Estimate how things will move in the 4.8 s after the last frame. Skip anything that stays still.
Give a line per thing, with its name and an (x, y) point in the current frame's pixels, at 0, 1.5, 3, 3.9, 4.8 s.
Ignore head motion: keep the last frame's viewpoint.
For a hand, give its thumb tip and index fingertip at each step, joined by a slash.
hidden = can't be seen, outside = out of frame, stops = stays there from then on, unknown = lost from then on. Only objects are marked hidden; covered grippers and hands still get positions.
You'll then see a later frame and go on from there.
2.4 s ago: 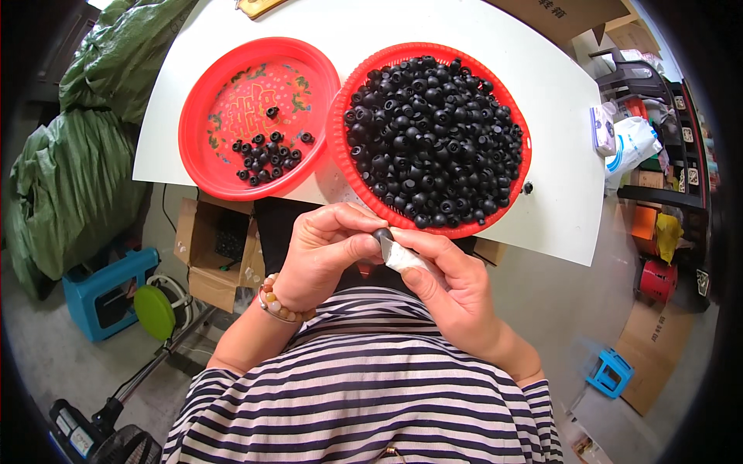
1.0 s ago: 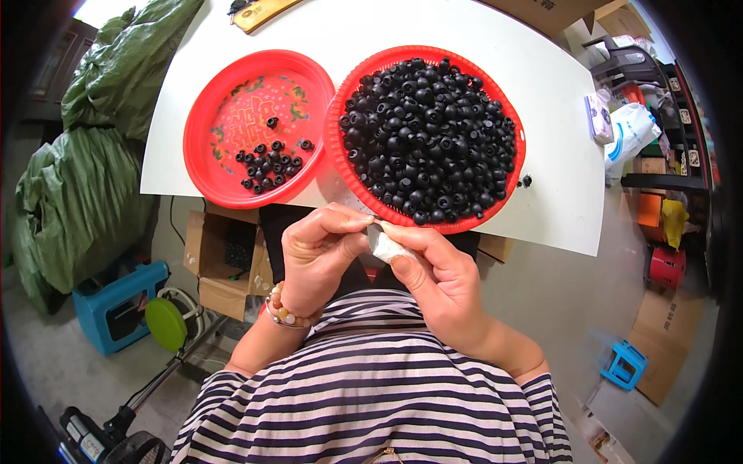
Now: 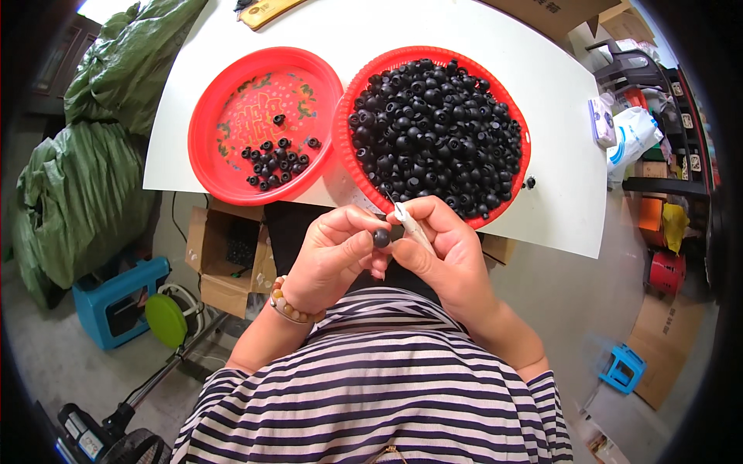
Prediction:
small blade with white wrapped handle: (410, 224) (398, 252) (386, 249) (382, 298) (420, 298)
left hand: (364, 235)/(378, 229) (359, 236)/(381, 225) (353, 213)/(364, 228) (348, 191)/(351, 176) (400, 232)/(392, 214)
right hand: (402, 235)/(393, 223) (405, 267)/(391, 240) (394, 261)/(382, 229) (381, 306)/(373, 290) (418, 307)/(402, 286)

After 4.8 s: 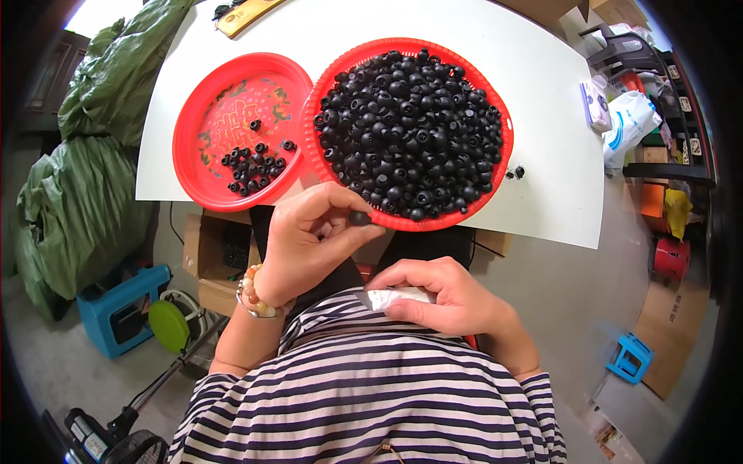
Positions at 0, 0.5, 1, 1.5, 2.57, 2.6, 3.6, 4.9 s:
small blade with white wrapped handle: (392, 298) (391, 276) (398, 268) (395, 265) (381, 258) (381, 258) (384, 226) (371, 296)
black plastic bead: (360, 218) (363, 246) (363, 247) (362, 247) (355, 243) (355, 241) (353, 246) (275, 130)
left hand: (370, 231)/(361, 213) (372, 261)/(368, 243) (366, 259)/(377, 236) (362, 261)/(373, 237) (358, 249)/(368, 232) (357, 248)/(368, 233) (355, 253)/(367, 233) (381, 206)/(378, 187)
right hand: (390, 308)/(374, 286) (393, 291)/(378, 257) (398, 283)/(386, 250) (394, 277)/(381, 247) (388, 269)/(374, 246) (387, 270)/(373, 245) (385, 247)/(379, 220) (360, 318)/(355, 294)

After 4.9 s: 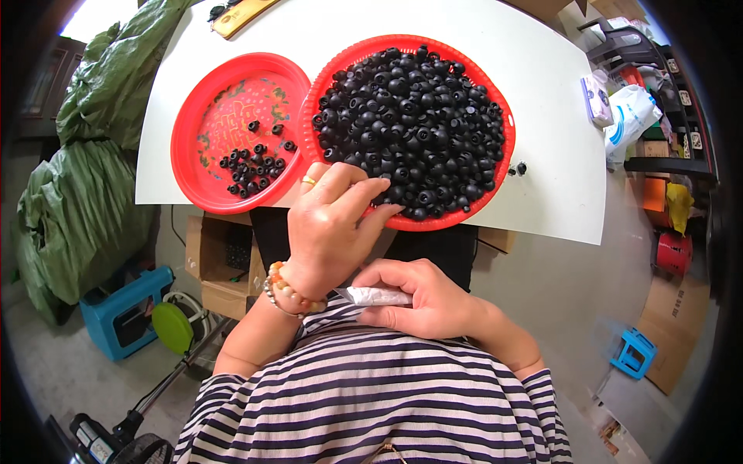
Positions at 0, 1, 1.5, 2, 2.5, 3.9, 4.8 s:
small blade with white wrapped handle: (375, 297) (400, 262) (399, 268) (395, 271) (395, 268) (379, 260) (374, 242)
black plastic bead: hidden (359, 231) (370, 253) (364, 252) (364, 252) (356, 245) (349, 244)
left hand: (383, 206)/(381, 186) (367, 246)/(357, 223) (367, 263)/(370, 244) (364, 266)/(361, 244) (365, 265)/(362, 245) (360, 257)/(345, 242) (351, 255)/(347, 238)
right hand: (364, 319)/(359, 296) (401, 286)/(390, 260) (399, 284)/(388, 248) (400, 284)/(387, 252) (400, 284)/(385, 250) (384, 273)/(368, 243) (389, 252)/(367, 228)

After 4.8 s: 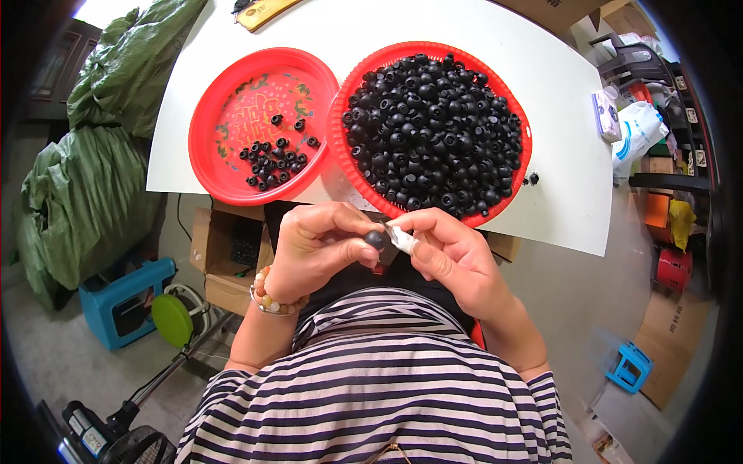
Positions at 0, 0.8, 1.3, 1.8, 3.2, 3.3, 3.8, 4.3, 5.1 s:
small blade with white wrapped handle: (402, 239) (404, 258) (399, 253) (396, 246) (412, 219) (408, 225) (395, 235) (384, 279) (394, 295)
black plastic bead: (375, 240) (376, 238) (374, 237) (372, 236) (380, 252) (377, 251) (344, 227) hidden hidden
left hand: (376, 252)/(373, 235) (376, 249)/(376, 233) (377, 250)/(370, 231) (376, 246)/(371, 227) (365, 244)/(386, 257) (366, 242)/(387, 255) (328, 218)/(352, 232) (272, 167)/(265, 155) (418, 192)/(420, 177)
right hand: (416, 250)/(394, 226) (408, 269)/(391, 237) (403, 268)/(388, 238) (402, 257)/(387, 235) (396, 233)/(388, 229) (393, 237)/(385, 232) (405, 253)/(385, 238) (376, 295)/(368, 276) (386, 316)/(375, 289)

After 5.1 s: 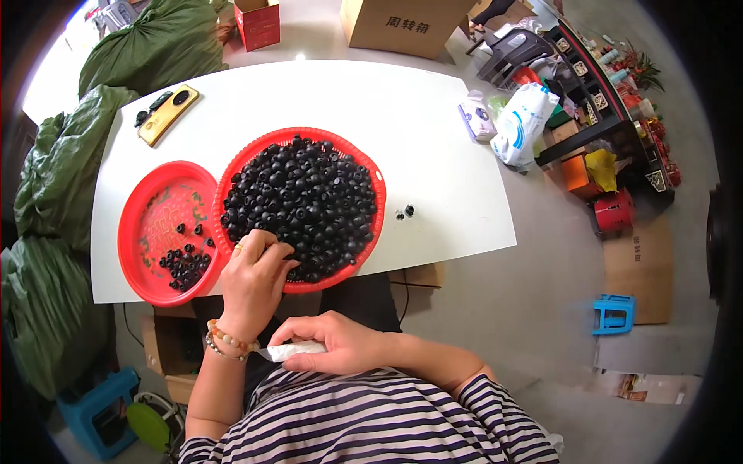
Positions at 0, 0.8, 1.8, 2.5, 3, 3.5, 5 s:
small blade with white wrapped handle: (291, 350) (301, 312) (289, 330) (290, 354) (284, 343) (308, 317) (332, 346)
black plastic bead: hidden (262, 293) (266, 314) (268, 344) (265, 335) (263, 327) hidden
left hand: (291, 263)/(286, 251) (249, 294)/(263, 277) (256, 321)/(263, 304) (254, 347)/(265, 332) (263, 360)/(282, 348) (251, 330)/(256, 319) (317, 268)/(303, 260)
right hand: (289, 368)/(277, 350) (299, 330)/(287, 293) (295, 345)/(277, 314) (298, 370)/(281, 340) (277, 363)/(269, 332) (298, 333)/(290, 316) (325, 364)/(320, 354)

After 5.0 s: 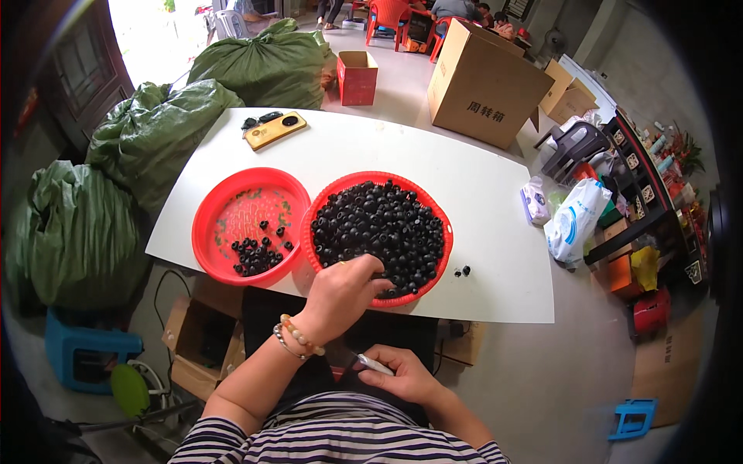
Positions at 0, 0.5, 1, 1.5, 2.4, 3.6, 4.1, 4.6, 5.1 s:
small blade with white wrapped handle: (373, 364) (375, 348) (362, 356) (359, 364) (354, 359) (358, 356) (354, 345) (361, 353) (368, 339)
black plastic bead: hidden (339, 326) (333, 345) (341, 353) (339, 348) (341, 345) (341, 340) (338, 358) (344, 355)
left hand: (386, 285)/(377, 275) (343, 336)/(346, 322) (336, 358)/(340, 342) (338, 367)/(341, 349) (334, 356)/(337, 341) (336, 352)/(343, 339) (337, 345)/(342, 335) (333, 361)/(340, 358) (336, 343)/(348, 354)
right hand: (360, 378)/(358, 370) (381, 355)/(363, 347) (361, 366)/(351, 346) (358, 377)/(351, 351) (355, 370)/(348, 346) (361, 365)/(353, 344) (361, 353)/(355, 338) (343, 367)/(335, 346) (351, 353)/(350, 347)

